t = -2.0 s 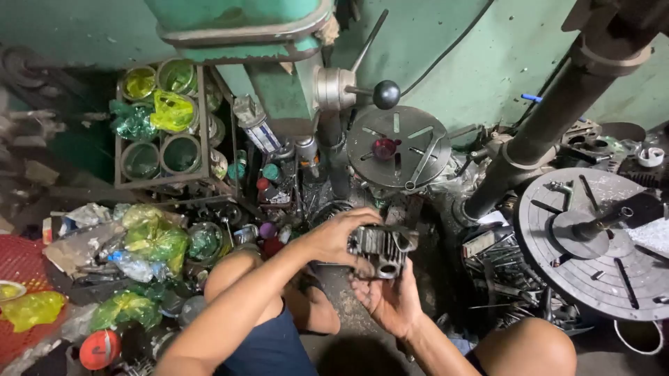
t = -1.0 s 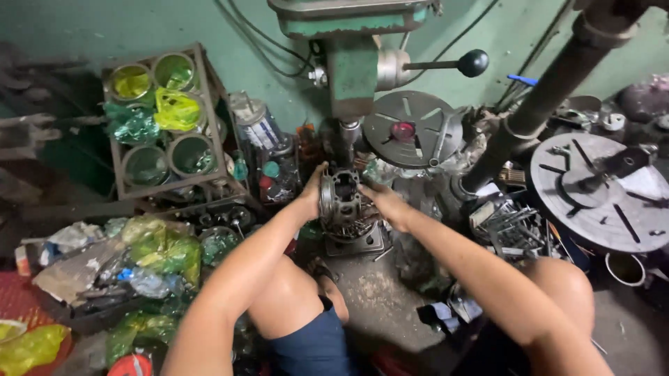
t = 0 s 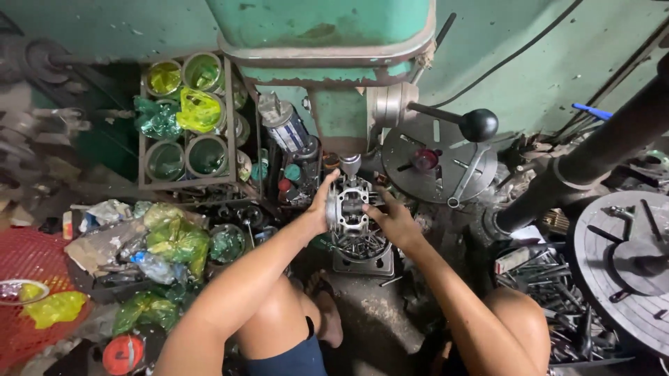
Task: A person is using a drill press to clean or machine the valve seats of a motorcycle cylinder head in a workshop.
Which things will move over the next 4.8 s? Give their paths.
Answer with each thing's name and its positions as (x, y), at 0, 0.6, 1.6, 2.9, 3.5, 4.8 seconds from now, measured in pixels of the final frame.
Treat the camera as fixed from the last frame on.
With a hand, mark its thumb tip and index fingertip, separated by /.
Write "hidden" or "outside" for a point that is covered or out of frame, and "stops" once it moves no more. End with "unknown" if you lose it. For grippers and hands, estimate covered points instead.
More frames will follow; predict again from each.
steel combination wrench: (466, 176) (466, 176) (466, 176) (466, 176) (466, 176) (330, 241)
right hand: (367, 201)/(382, 187) (365, 205)/(377, 184) (336, 182)/(350, 175) (336, 182)/(348, 175) (450, 215)/(448, 196) (317, 234)/(310, 234)

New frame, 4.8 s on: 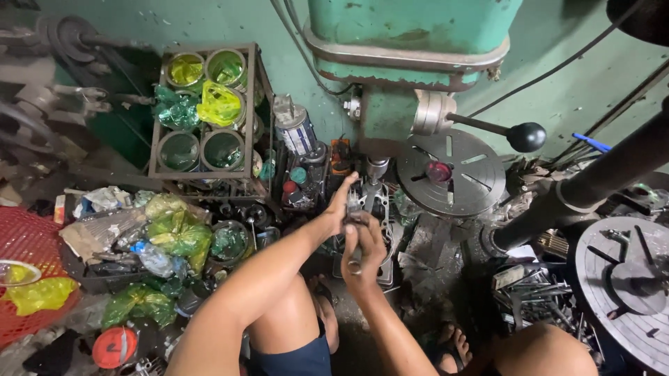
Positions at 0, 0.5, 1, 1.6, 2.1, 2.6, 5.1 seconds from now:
steel combination wrench: (356, 242) (418, 188) (466, 159) hidden hidden hidden (373, 346)
left hand: (362, 173)/(365, 190) (363, 166)/(366, 181) (365, 165)/(368, 184) (364, 174)/(359, 189) (347, 111)/(333, 104) (339, 66)/(312, 51) (375, 173)/(373, 181)
right hand: (353, 232)/(342, 233) (441, 176)/(444, 167) (488, 142)/(466, 150) (381, 206)/(393, 215) (382, 211)/(399, 206) (379, 212)/(399, 205) (360, 348)/(360, 341)

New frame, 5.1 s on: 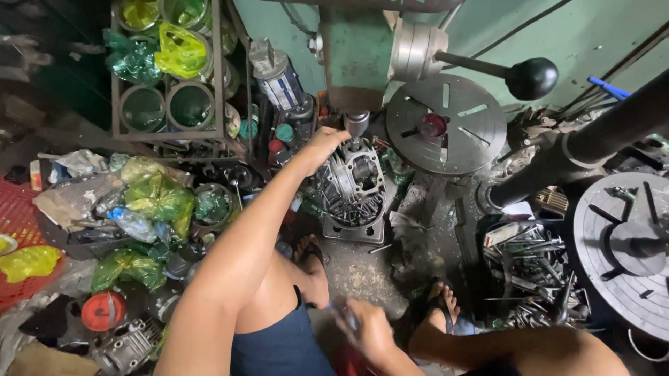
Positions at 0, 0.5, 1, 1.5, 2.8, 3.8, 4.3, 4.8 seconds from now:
steel combination wrench: (346, 317) (362, 320) (371, 315) (384, 261) hidden (387, 225) stops
left hand: (353, 132)/(352, 140) (350, 131)/(337, 144) (353, 125)/(349, 136) (350, 131)/(347, 141) (344, 130)/(339, 137) (303, 12)/(297, 7) (364, 118)/(351, 128) (357, 122)/(346, 132)
right hand: (337, 316)/(336, 310) (352, 296)/(359, 297) (364, 280)/(370, 289) (377, 228)/(378, 236) (371, 168)/(386, 160) (364, 168)/(375, 160) stops

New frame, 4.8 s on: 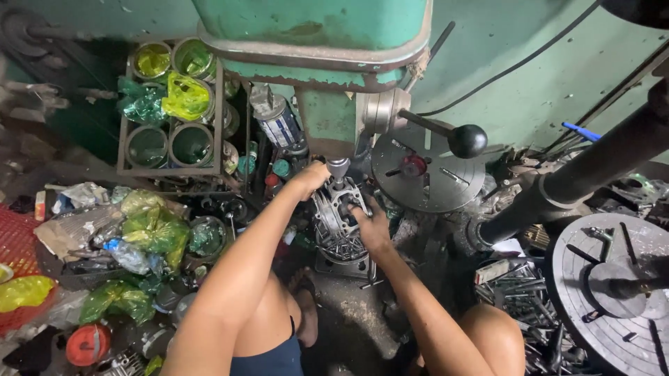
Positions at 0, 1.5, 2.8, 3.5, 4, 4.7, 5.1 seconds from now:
right hand: (344, 203)/(360, 195) (360, 195)/(371, 199) stops

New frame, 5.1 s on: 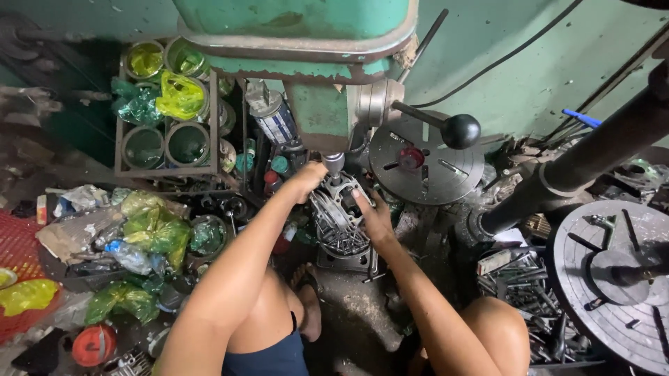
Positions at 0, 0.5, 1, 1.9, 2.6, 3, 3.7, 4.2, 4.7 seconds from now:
left hand: (337, 159)/(328, 169) (338, 158)/(331, 167) (335, 158)/(328, 168) (336, 158)/(328, 169) (334, 159)/(329, 170) (335, 157)/(330, 168) (331, 163)/(328, 172) (336, 161)/(332, 170) (328, 169)/(332, 173)

